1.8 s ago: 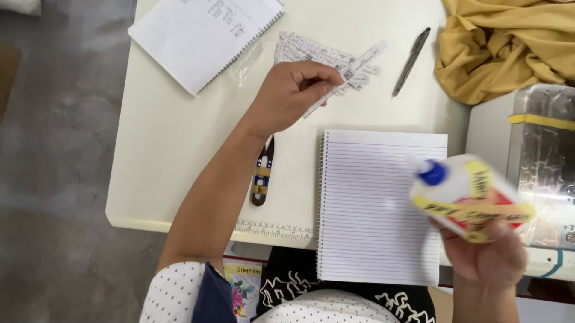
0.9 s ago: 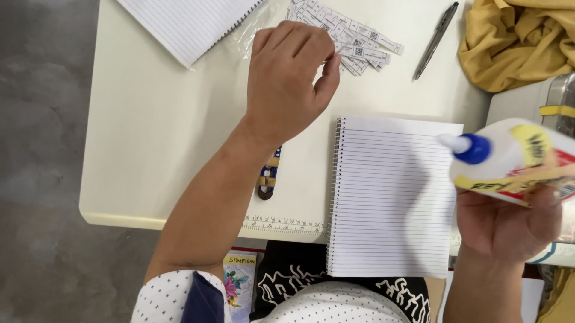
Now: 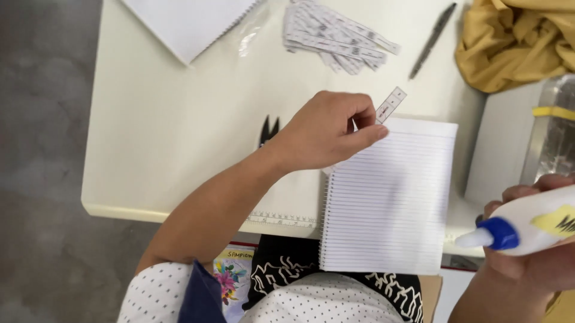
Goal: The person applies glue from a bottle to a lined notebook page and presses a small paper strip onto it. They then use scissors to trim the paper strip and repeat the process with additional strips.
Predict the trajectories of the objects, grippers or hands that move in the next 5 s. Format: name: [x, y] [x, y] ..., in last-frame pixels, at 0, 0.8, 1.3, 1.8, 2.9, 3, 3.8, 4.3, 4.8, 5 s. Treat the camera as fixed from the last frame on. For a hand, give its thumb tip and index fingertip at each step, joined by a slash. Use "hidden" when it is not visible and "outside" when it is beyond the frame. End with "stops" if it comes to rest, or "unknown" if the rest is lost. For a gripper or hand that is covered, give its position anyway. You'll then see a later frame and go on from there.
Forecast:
white glue bottle with blue cap: [541, 220] [550, 254] [537, 253] [523, 240] [513, 244] [513, 238] [479, 176] [457, 159] [438, 152] [436, 152]
printed paper strip with QR code: [377, 120] [376, 141] [396, 135] [369, 131] [383, 138] [381, 136] [382, 133] [379, 132] [372, 131] [371, 132]
left hand: [382, 131]/[364, 138] [366, 149]/[373, 147] [377, 155]/[389, 147] [394, 198]/[390, 150] [359, 134]/[378, 138] [359, 132]/[377, 139] [362, 125]/[380, 134] [361, 126]/[377, 133] [361, 130]/[378, 133] [361, 131]/[378, 133]
right hand: outside outside outside/[564, 223] [567, 256]/[567, 228] [558, 249]/[547, 221] [562, 242]/[551, 219] [511, 198]/[525, 167] [463, 171]/[490, 160] [440, 160]/[478, 146] [440, 161]/[478, 143]

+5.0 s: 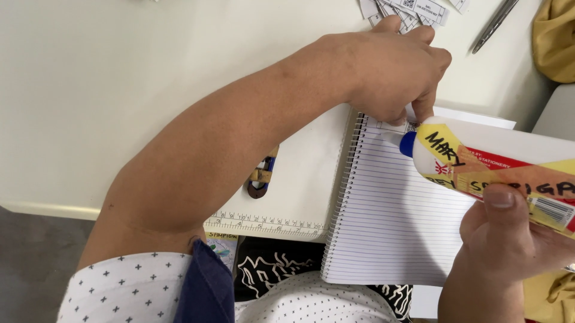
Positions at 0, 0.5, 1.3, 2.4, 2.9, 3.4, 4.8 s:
white glue bottle with blue cap: [501, 172] [495, 173] [483, 182] [463, 241] [462, 236] hidden [503, 222]
printed paper strip with QR code: [409, 127] [409, 127] [418, 130] [417, 132] [418, 129] [424, 128] [426, 125]
right hand: [504, 184]/[574, 173] [500, 185]/[564, 178] [505, 203]/[508, 217] [471, 256]/[499, 227] [475, 221]/[506, 227] unknown

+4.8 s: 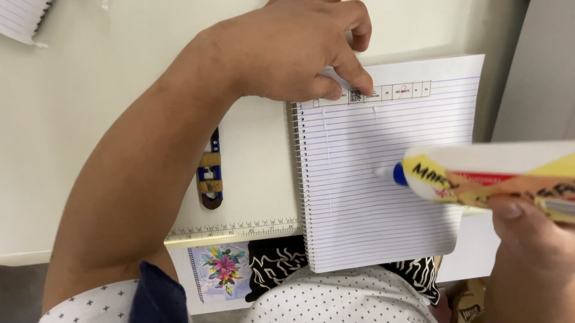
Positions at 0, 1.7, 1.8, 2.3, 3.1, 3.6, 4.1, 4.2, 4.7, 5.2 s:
white glue bottle with blue cap: [497, 177] hidden [550, 119] [549, 109] [528, 173] [530, 180] [535, 181] [548, 136] [518, 225] [542, 147]
printed paper strip with QR code: [372, 93] [376, 95] [374, 94] [374, 94] [374, 93] [376, 92] [374, 93] [375, 93] [374, 91] [366, 61]
left hand: [336, 94]/[367, 92] [338, 94]/[366, 97] [337, 94]/[365, 96] [337, 93]/[366, 95] [338, 92]/[364, 94] [338, 91]/[367, 92] [339, 92]/[365, 92] [340, 93]/[366, 94] [338, 93]/[363, 93] [328, 63]/[363, 62]

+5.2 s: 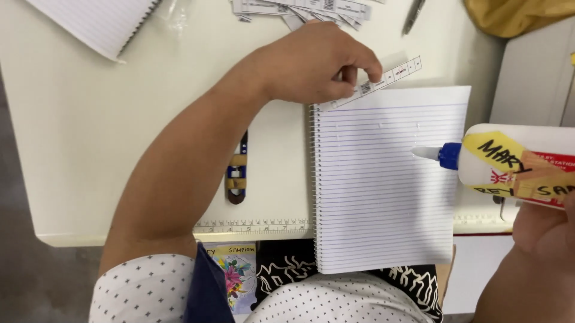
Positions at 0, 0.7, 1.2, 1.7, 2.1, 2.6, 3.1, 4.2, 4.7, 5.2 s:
white glue bottle with blue cap: [528, 164] [468, 100] [459, 101] [510, 109] [505, 100] [508, 109] [543, 115] [524, 127] outside outside
printed paper strip with QR code: [376, 84] [357, 50] [358, 55] [359, 57] [360, 56] [362, 58] [363, 57] [367, 57] [356, 54] [204, 117]
left hand: [345, 85]/[373, 86] [340, 53]/[357, 52] [341, 55]/[355, 57] [335, 55]/[357, 59] [335, 57]/[358, 61] [336, 57]/[360, 61] [343, 56]/[358, 60] [345, 56]/[361, 62] [348, 51]/[352, 51] [193, 149]/[201, 151]
right hand: [574, 192]/outside [461, 113]/[511, 63] [449, 109]/[514, 66] [520, 120]/[543, 84] [510, 108]/[556, 66] [506, 123]/[560, 82] [548, 141]/[571, 116] [520, 134]/[566, 119] outside outside

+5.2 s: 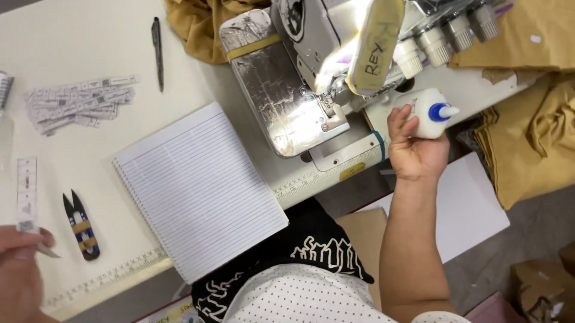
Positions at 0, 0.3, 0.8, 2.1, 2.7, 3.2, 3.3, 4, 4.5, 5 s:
white glue bottle with blue cap: [420, 113] [429, 100] stops
printed paper strip with QR code: [27, 214] [94, 241] [57, 253] [257, 189] [345, 185] [370, 159] [364, 160] stops
black thread snips with taped handle: [81, 226] [81, 226] [81, 226] [332, 202] [390, 183] [394, 176] [388, 177] [377, 166] stops
left hand: [25, 238]/[38, 236] [108, 259]/[98, 253] [72, 276]/[71, 264] [271, 236]/[278, 203] [360, 213]/[360, 183] [367, 161]/[371, 172] [364, 158]/[367, 170] [365, 153]/[372, 163] stops
right hand: [435, 117]/[408, 106] [450, 109]/[414, 103] [238, 201]/[234, 183] [307, 210]/[302, 192] [374, 190]/[376, 193] [396, 167]/[373, 161] [390, 165]/[367, 169] [376, 163]/[368, 164] [378, 163]/[373, 162] [375, 162]/[370, 159]

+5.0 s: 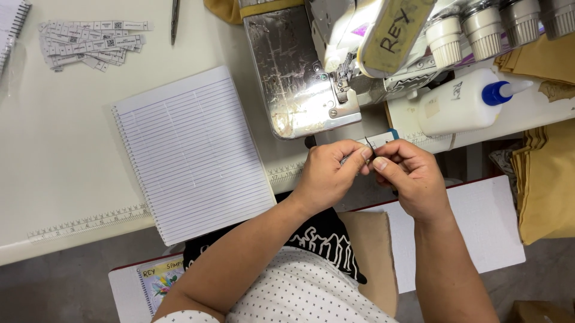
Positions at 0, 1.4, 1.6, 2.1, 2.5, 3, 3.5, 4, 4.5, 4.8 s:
printed paper strip with QR code: [361, 154] [318, 168] [323, 160] [329, 152] [333, 152] [336, 152] [336, 155] [343, 160] [346, 160] [347, 159]
black thread snips with taped handle: [378, 165] [375, 219] [364, 219] [362, 209] [363, 206] [366, 205] [367, 205] [369, 202] stops
left hand: [366, 148]/[372, 158] [328, 199]/[329, 207] [332, 190]/[331, 199] [338, 182]/[340, 192] [341, 181]/[342, 191] [344, 181]/[344, 190] [345, 181]/[345, 191] [356, 192]/[354, 204] stops
right hand: [375, 160]/[371, 156] [349, 204]/[346, 200] [372, 210]/[356, 190] [370, 194]/[346, 189] [370, 192]/[348, 189] [371, 191]/[351, 190] [372, 191]/[353, 190] [375, 193]/[360, 184] [375, 190]/[362, 183] [376, 187]/[365, 181]

